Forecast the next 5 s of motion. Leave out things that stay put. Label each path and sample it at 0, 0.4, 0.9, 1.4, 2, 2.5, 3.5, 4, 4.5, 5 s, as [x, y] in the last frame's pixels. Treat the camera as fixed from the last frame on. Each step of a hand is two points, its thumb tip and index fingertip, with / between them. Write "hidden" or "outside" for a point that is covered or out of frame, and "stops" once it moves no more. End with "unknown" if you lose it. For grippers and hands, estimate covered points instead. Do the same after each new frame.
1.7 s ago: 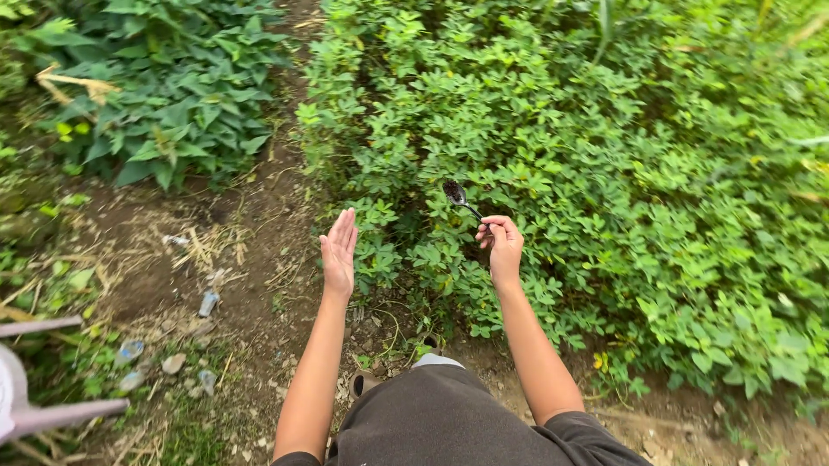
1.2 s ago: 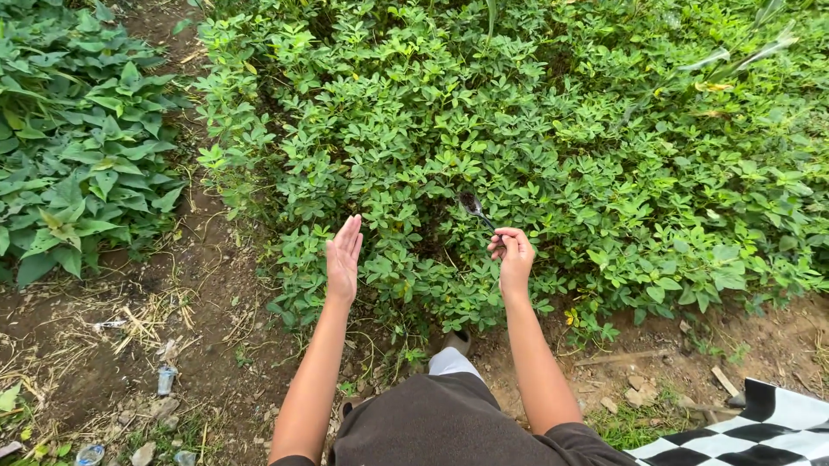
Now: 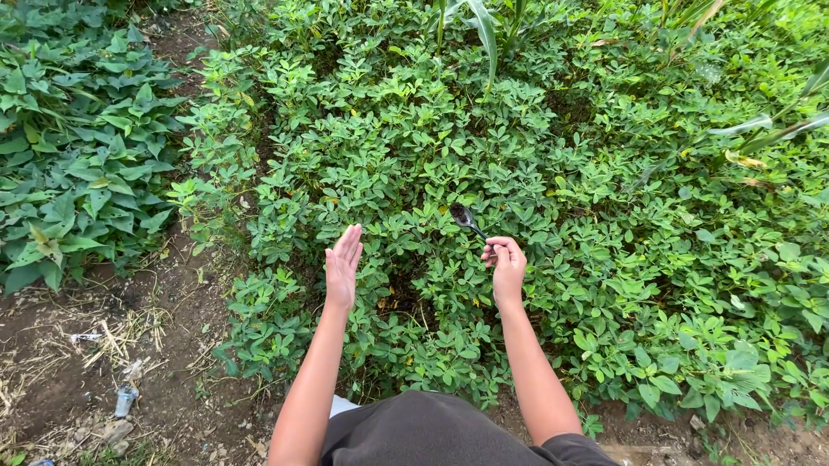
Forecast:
dark metal spoon: [471, 225] [459, 221] [434, 218] [439, 243] [432, 270] [419, 291] hidden hidden hidden [396, 266]
left hand: [327, 244]/[351, 224] [292, 227]/[324, 205] [269, 222]/[303, 202] [288, 252]/[318, 235] [298, 280]/[322, 267] [308, 301]/[327, 293] [309, 316]/[321, 312] [313, 311]/[325, 305] [315, 295]/[327, 287] [295, 261]/[312, 249]
right hand: [497, 242]/[488, 239] [484, 241]/[476, 237] [461, 240]/[451, 236] [465, 261]/[460, 254] [451, 287]/[448, 283] [433, 303]/[430, 299] [390, 306]/[384, 307] [393, 303]/[391, 307] [392, 289]/[388, 287] [413, 267]/[406, 266]

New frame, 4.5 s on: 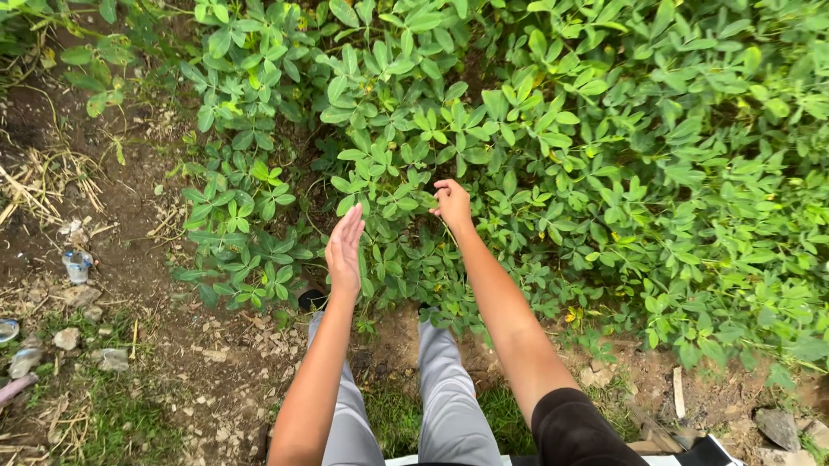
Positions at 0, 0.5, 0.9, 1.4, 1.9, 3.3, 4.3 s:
dark metal spoon: hidden [474, 186] [649, 71] outside hidden outside outside
left hand: [333, 230]/[351, 207] [309, 232]/[342, 189] [309, 197]/[368, 79] outside unknown
right hand: [441, 190]/[434, 184] [503, 195]/[490, 188] [695, 111]/[678, 93] outside outside outside outside

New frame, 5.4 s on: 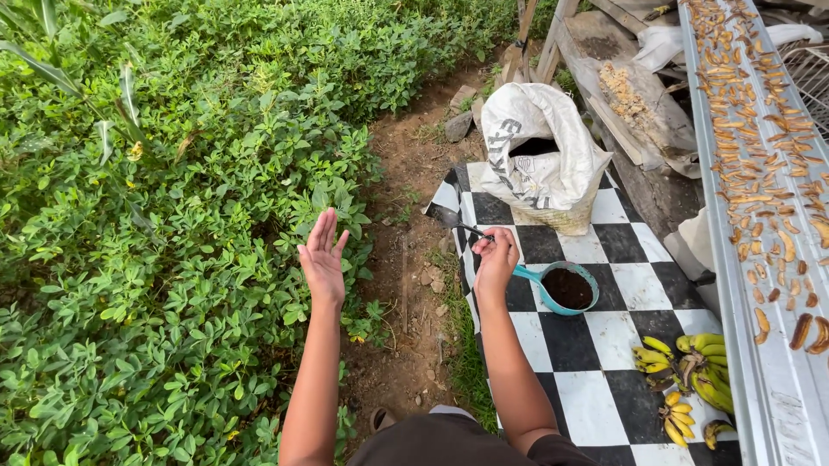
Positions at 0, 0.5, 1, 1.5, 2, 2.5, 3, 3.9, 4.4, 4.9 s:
dark metal spoon: [461, 225] [482, 225] [504, 240] [502, 226] [516, 205] [530, 176] [599, 224] [673, 234] [685, 273] [689, 295]
left hand: [296, 242]/[323, 211] [322, 237]/[347, 207] [346, 249]/[371, 220] [348, 239]/[371, 212] [370, 200]/[393, 181] [397, 139]/[422, 130] [481, 148]/[510, 150] [571, 142]/[594, 144] [598, 171]/[620, 180] [616, 177]/[639, 195]
right hand: [502, 231]/[490, 236] [524, 231]/[513, 235] [543, 244]/[532, 248] [541, 232]/[529, 236] [550, 210]/[539, 213] [562, 188]/[553, 189] [631, 245]/[619, 242] [709, 258]/[694, 256] [727, 307]/[704, 298] [727, 330]/[708, 318]

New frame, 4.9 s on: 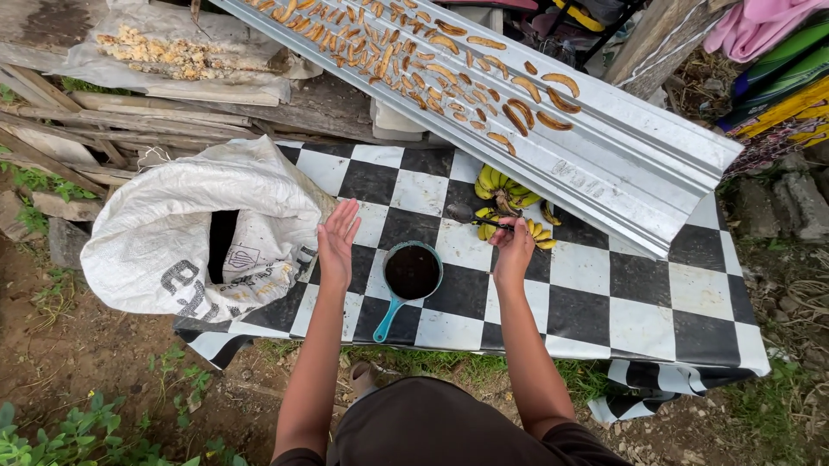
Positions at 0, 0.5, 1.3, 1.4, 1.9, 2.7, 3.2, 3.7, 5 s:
dark metal spoon: [475, 219] [470, 242] [433, 284] [431, 287] [393, 285] [418, 283] [430, 274] [424, 253] [521, 300]
left hand: [316, 221]/[346, 199] [333, 218]/[362, 202] [320, 264]/[354, 253] [318, 266]/[354, 257] [287, 279]/[323, 263] [320, 268]/[355, 258] [316, 261]/[352, 249] [280, 253]/[316, 233] [388, 246]/[422, 229]
right hand: [525, 217]/[504, 220] [516, 241]/[491, 241] [460, 281]/[447, 287] [457, 284]/[445, 291] [404, 277]/[401, 279] [446, 282]/[434, 284] [465, 275]/[449, 278] [467, 252]/[448, 253] [572, 322]/[549, 318]

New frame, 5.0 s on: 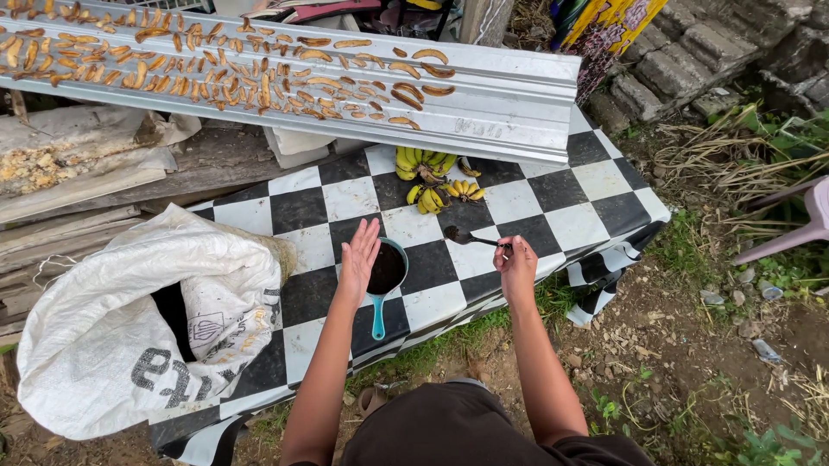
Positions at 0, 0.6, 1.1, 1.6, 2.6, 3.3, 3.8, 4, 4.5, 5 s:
dark metal spoon: [473, 238] [643, 289] [685, 304] [733, 345] outside outside outside outside outside outside
left hand: [344, 240]/[365, 217] [523, 237]/[542, 223] [556, 250]/[569, 236] [619, 259]/[631, 253] [751, 238]/[770, 259] outside outside outside outside outside
right hand: [518, 234]/[500, 240] [701, 309]/[676, 304] [744, 325]/[722, 320] [792, 378]/[768, 368] outside outside outside outside outside outside

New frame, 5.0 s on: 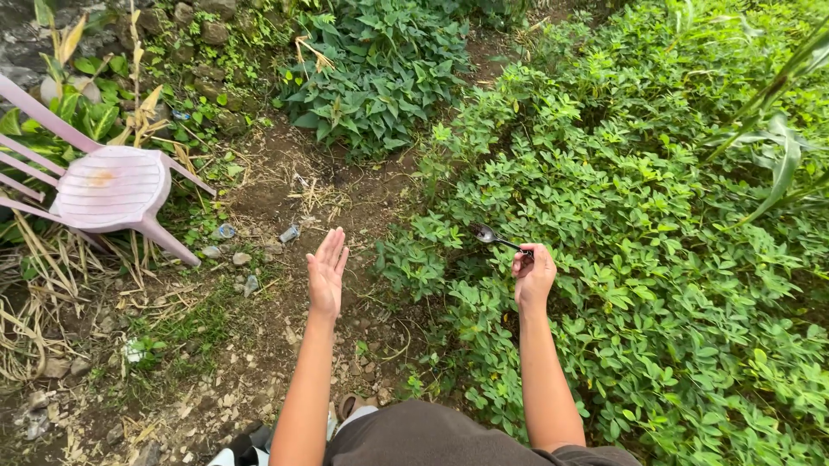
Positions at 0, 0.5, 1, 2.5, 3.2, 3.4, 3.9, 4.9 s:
dark metal spoon: [499, 239] [430, 208] [381, 186] [347, 114] [297, 64] [303, 66] [334, 60] [433, 20]
left hand: [307, 250]/[334, 228] [228, 231]/[260, 207] [184, 235]/[214, 212] [177, 144]/[181, 138] [90, 52]/[122, 46] [108, 51]/[145, 48] [149, 14]/[179, 13] outside
right hand: [540, 244]/[525, 245] [471, 207]/[457, 211] [420, 182]/[408, 187] [378, 102]/[368, 108] [331, 60]/[321, 66] [335, 63]/[326, 68] [363, 59]/[355, 64] [460, 27]/[450, 30]

